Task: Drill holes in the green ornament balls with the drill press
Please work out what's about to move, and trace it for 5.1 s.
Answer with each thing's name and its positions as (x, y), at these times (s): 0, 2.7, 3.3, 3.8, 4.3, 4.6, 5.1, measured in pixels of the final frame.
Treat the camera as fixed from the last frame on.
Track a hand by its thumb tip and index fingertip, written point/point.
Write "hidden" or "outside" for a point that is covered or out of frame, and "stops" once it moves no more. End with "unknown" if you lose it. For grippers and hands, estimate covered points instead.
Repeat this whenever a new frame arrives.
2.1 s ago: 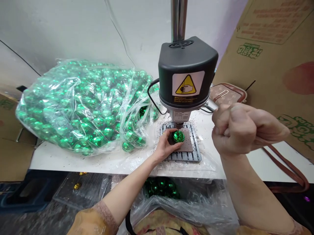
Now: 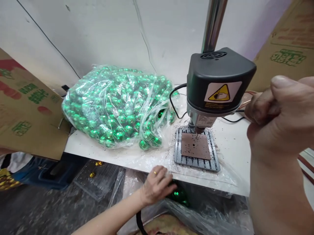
shiny green ornament ball: hidden (166, 127) (174, 140) (176, 135) (177, 137) (180, 136) (176, 135)
left hand: (174, 185)/(175, 177) (164, 125)/(163, 120) (172, 131)/(175, 130) (172, 129)/(174, 127) (175, 132)/(173, 130) (177, 131)/(176, 129) (173, 130)/(177, 131)
right hand: (271, 80)/(276, 110) (274, 87)/(273, 119) (278, 89)/(280, 121) (279, 88)/(278, 121) (278, 88)/(279, 124) (276, 88)/(272, 122) (275, 88)/(275, 123)

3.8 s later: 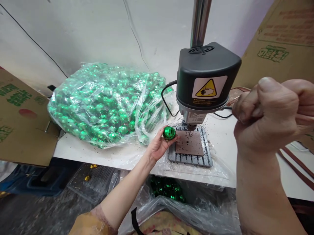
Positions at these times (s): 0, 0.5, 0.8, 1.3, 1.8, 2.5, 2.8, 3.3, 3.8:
shiny green ornament ball: (169, 133) (171, 135) (174, 134) (170, 133) (178, 135) (185, 135) (187, 137) (189, 138) (189, 139)
left hand: (166, 127)/(168, 126) (169, 130)/(167, 128) (171, 129)/(170, 128) (167, 129)/(171, 129) (179, 135)/(175, 127) (189, 139)/(184, 129) (192, 142)/(185, 131) (194, 146)/(187, 132) (194, 146)/(188, 132)
right hand: (263, 82)/(263, 116) (262, 82)/(264, 118) (260, 82)/(258, 117) (259, 83)/(260, 118) (260, 80)/(254, 116) (259, 81)/(257, 117) stops

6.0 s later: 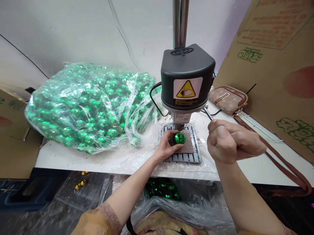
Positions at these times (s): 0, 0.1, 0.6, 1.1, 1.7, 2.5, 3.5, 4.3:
shiny green ornament ball: (180, 138) (179, 138) (179, 177) hidden hidden hidden hidden hidden
shiny green ornament ball: hidden hidden hidden hidden hidden (164, 131) (177, 134) (180, 138)
metal drill press lever: (209, 115) (209, 111) (210, 105) stops
left hand: (184, 145)/(177, 133) (184, 145)/(177, 133) (187, 184)/(179, 169) (153, 134)/(159, 131) (139, 117)/(141, 115) (162, 127)/(162, 123) (179, 138)/(175, 127) (184, 144)/(178, 131)
right hand: (214, 128)/(231, 148) (218, 114)/(228, 138) (228, 71)/(233, 102) (228, 73)/(235, 102) (227, 74)/(231, 105) (230, 75)/(231, 106) (232, 74)/(233, 107) (232, 75)/(232, 109)

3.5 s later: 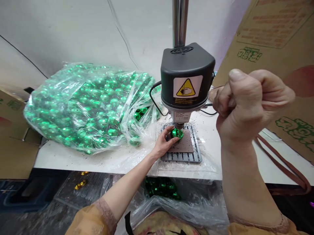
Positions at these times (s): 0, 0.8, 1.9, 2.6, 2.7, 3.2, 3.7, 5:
left hand: (179, 137)/(175, 127) (184, 143)/(178, 131) (185, 144)/(178, 132) (184, 144)/(178, 132) (184, 143)/(178, 132) (179, 138)/(174, 129) (183, 141)/(178, 132) (185, 141)/(177, 132)
right hand: (232, 73)/(233, 106) (232, 74)/(232, 108) (230, 83)/(232, 116) (228, 96)/(229, 127) (228, 84)/(232, 118) (222, 57)/(230, 86) (221, 55)/(230, 87) (228, 83)/(237, 117)

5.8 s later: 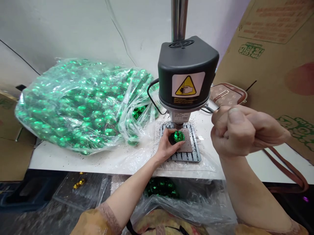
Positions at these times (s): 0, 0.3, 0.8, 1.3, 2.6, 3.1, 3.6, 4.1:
shiny green ornament ball: (179, 136) (179, 137) (178, 138) (174, 144) hidden hidden hidden hidden
shiny green ornament ball: hidden hidden hidden hidden (154, 122) (170, 132) (176, 136) (178, 137)
metal drill press lever: (211, 110) (210, 112) (209, 114) (212, 100) (212, 100) (212, 101) (212, 101) (212, 106)
left hand: (184, 141)/(176, 132) (185, 141)/(175, 132) (185, 141)/(175, 133) (184, 150)/(173, 142) (153, 117)/(155, 114) (172, 133)/(165, 128) (180, 141)/(174, 130) (181, 143)/(177, 131)

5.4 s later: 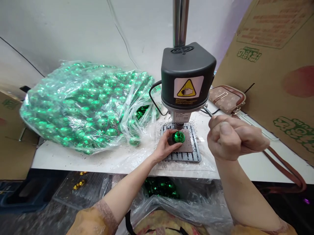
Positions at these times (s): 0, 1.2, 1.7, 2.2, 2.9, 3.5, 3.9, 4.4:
shiny green ornament ball: hidden hidden (150, 116) (168, 132) (176, 135) (178, 137) stops
metal drill press lever: (209, 114) (209, 106) (210, 105) (210, 106) (211, 105) (211, 106) (210, 109) (208, 111)
left hand: (182, 143)/(177, 132) (140, 122)/(146, 119) (152, 118)/(154, 112) (170, 131)/(168, 125) (180, 136)/(175, 128) (182, 142)/(177, 132) stops
right hand: (217, 126)/(230, 141) (231, 79)/(234, 110) (232, 79)/(230, 111) (232, 80)/(233, 113) (232, 79)/(235, 114) (231, 82)/(238, 115) (228, 101)/(237, 128) (222, 117)/(237, 137)

